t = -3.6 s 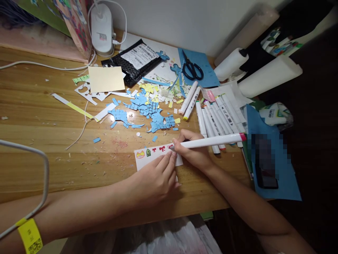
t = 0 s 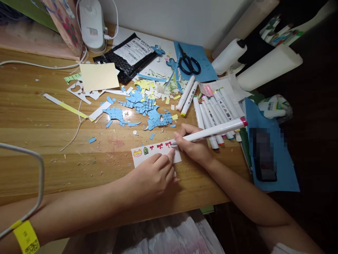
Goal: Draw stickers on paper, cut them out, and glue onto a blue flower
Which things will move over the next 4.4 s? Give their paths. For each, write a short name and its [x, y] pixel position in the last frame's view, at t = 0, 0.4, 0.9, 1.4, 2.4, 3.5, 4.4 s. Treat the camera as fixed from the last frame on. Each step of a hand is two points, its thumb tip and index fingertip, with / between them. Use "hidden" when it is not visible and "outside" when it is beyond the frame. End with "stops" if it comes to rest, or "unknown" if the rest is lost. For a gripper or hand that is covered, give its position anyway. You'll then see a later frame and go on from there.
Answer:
white marker with pink end: [210, 132] [208, 134] [210, 132] [209, 134] [237, 155] [239, 219] [225, 200]
white cap of pink marker: hidden hidden hidden hidden [171, 160] [171, 187] [173, 186]
left hand: [179, 178]/[171, 167] [179, 178]/[170, 167] [178, 179]/[170, 167] [178, 179]/[169, 168] [175, 166]/[167, 160] [178, 181]/[165, 192] [181, 183]/[175, 192]
right hand: [173, 135]/[184, 143] [172, 135]/[184, 144] [173, 135]/[185, 144] [173, 136]/[185, 144] [189, 147]/[193, 156] [187, 208]/[177, 179] [181, 200]/[169, 175]

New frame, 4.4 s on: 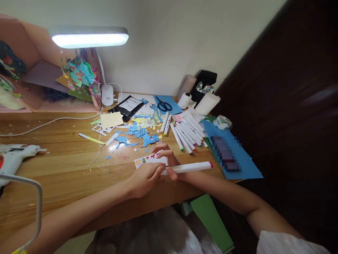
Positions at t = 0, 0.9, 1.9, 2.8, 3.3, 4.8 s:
white marker with pink end: [187, 168] [183, 168] [186, 136] hidden hidden hidden
white marker with orange end: hidden hidden hidden [196, 168] [212, 145] [177, 145]
white cap of orange marker: hidden hidden hidden [178, 187] hidden [167, 175]
left hand: [165, 165]/[166, 179] [162, 162]/[157, 177] [157, 163]/[158, 170] [183, 189]/[184, 194] unknown
right hand: [166, 171]/[158, 160] [162, 167]/[154, 158] [187, 133]/[188, 133] [180, 178]/[181, 175] [192, 143]/[191, 144] [155, 149]/[163, 152]

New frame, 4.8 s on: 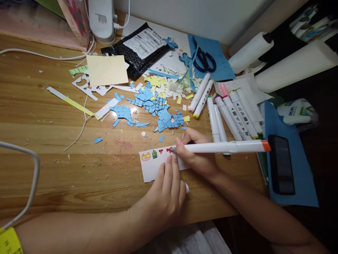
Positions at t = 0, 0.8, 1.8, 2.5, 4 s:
white marker with orange end: [222, 147] [249, 180] [237, 115] hidden hidden
white marker with green end: [214, 123] [214, 123] [214, 123] [217, 117] hidden
white cap of orange marker: [186, 188] [181, 171] hidden hidden hidden
left hand: [183, 192]/[178, 178] [186, 175]/[178, 176] [181, 172]/[189, 159] [180, 173]/[187, 172] unknown
right hand: [175, 140]/[187, 149] [207, 171]/[213, 174] [243, 129]/[248, 116] [220, 131]/[220, 130] unknown

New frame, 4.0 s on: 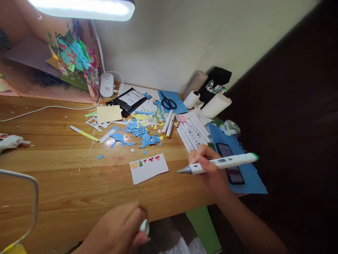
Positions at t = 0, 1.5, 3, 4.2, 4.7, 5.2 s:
white marker with green end: [219, 163] [179, 152] [182, 133] [183, 144] stops
white marker with pale green end: hidden hidden hidden [191, 129] [195, 168] [243, 157]
white cap of pale green marker: hidden hidden hidden hidden [166, 178] [151, 223]
right hand: [201, 153]/[202, 163] [156, 152]/[164, 156] [179, 141]/[181, 134] [201, 136]/[200, 134] [177, 174]/[176, 161] [216, 145]/[209, 150]

